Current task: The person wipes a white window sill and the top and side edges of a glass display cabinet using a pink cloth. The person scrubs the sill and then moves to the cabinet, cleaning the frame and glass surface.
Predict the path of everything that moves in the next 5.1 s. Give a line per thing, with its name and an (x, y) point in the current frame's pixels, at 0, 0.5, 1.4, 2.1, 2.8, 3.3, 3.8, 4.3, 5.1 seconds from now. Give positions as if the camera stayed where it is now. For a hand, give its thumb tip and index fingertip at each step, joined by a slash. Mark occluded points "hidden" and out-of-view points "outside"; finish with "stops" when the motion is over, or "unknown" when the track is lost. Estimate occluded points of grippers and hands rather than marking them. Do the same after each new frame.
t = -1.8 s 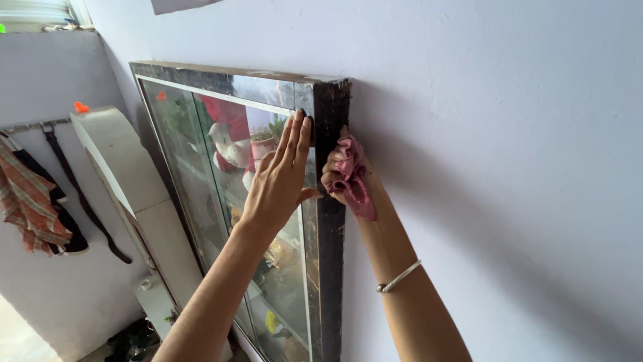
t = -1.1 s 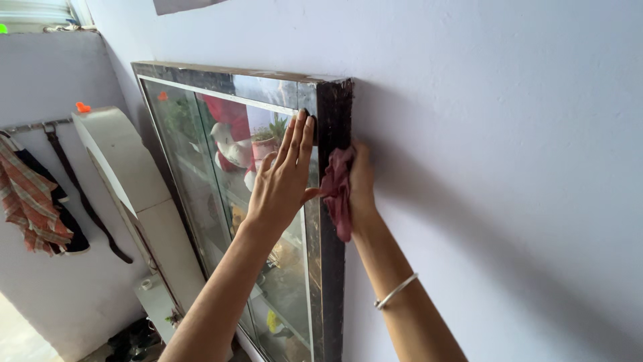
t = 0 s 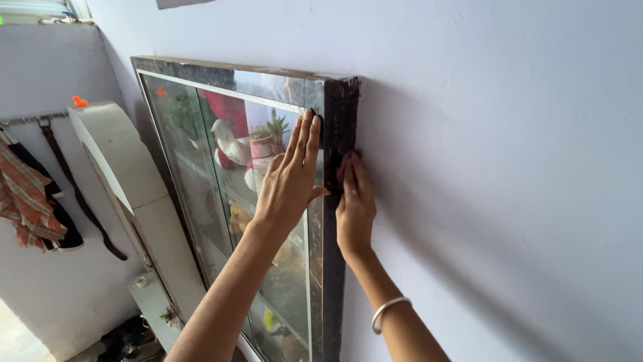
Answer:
pink cloth: (343, 171) (345, 99) (346, 217) (361, 207) (357, 192) (360, 194) (358, 181) (355, 163) (349, 170)
left hand: (326, 197)/(313, 119) (328, 196)/(314, 120) (329, 194)/(318, 122) (333, 195)/(321, 120) (334, 193)/(321, 121) (332, 188)/(324, 103) (332, 185)/(321, 101) (326, 182)/(315, 97) (328, 164)/(312, 78)
right hand: (346, 183)/(347, 159) (349, 101)/(355, 82) (344, 132)/(342, 170) (342, 128)/(347, 160) (342, 108)/(348, 141) (340, 107)/(348, 140) (349, 98)/(353, 124) (351, 79)/(355, 102) (346, 81)/(350, 106)

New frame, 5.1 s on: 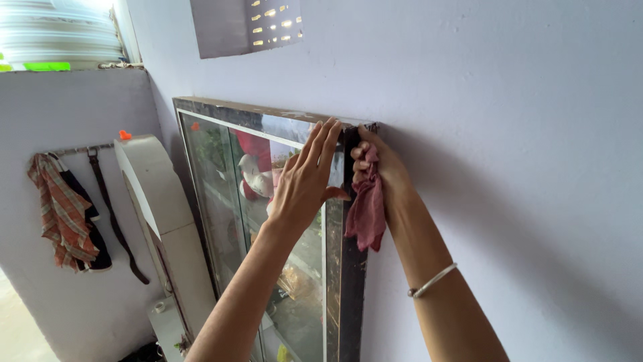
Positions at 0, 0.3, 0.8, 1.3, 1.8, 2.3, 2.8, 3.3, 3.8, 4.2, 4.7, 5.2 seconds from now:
pink cloth: (367, 205) (363, 213) (359, 217) (366, 203) (363, 209) (359, 216) (365, 206) (362, 202) (366, 199) (365, 193) (365, 211) (367, 238)
left hand: (348, 199)/(336, 122) (347, 199)/(335, 123) (344, 197)/(336, 125) (345, 199)/(334, 125) (347, 200)/(335, 124) (348, 200)/(336, 125) (347, 203)/(336, 129) (345, 201)/(336, 128) (343, 201)/(334, 127) (342, 199)/(336, 129) (345, 206)/(334, 132) (343, 195)/(330, 182)
right hand: (364, 124)/(369, 146) (362, 133)/(365, 155) (359, 135)/(364, 158) (366, 126)/(372, 148) (368, 131)/(373, 152) (368, 137)/(373, 157) (374, 132)/(379, 150) (377, 130)/(380, 147) (375, 129)/(381, 149) (379, 125)/(389, 144) (376, 135)/(377, 159) (369, 194)/(357, 193)

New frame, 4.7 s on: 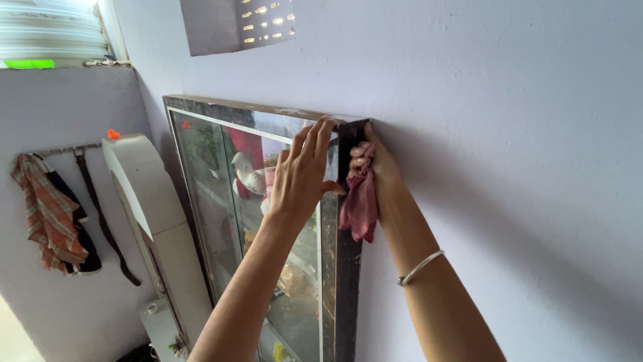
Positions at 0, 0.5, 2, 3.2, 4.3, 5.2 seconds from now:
pink cloth: (360, 199) (363, 224) (307, 138) (342, 146) (310, 155) (250, 111)
left hand: (341, 193)/(329, 121) (339, 183)/(326, 170) (329, 153)/(311, 127) (352, 180)/(352, 140) (330, 181)/(318, 148) (272, 129)/(262, 112)
right hand: (369, 125)/(371, 148) (364, 181)/(352, 181) (351, 126)/(345, 115) (371, 129)/(366, 114) (348, 132)/(346, 129) (302, 117)/(311, 114)

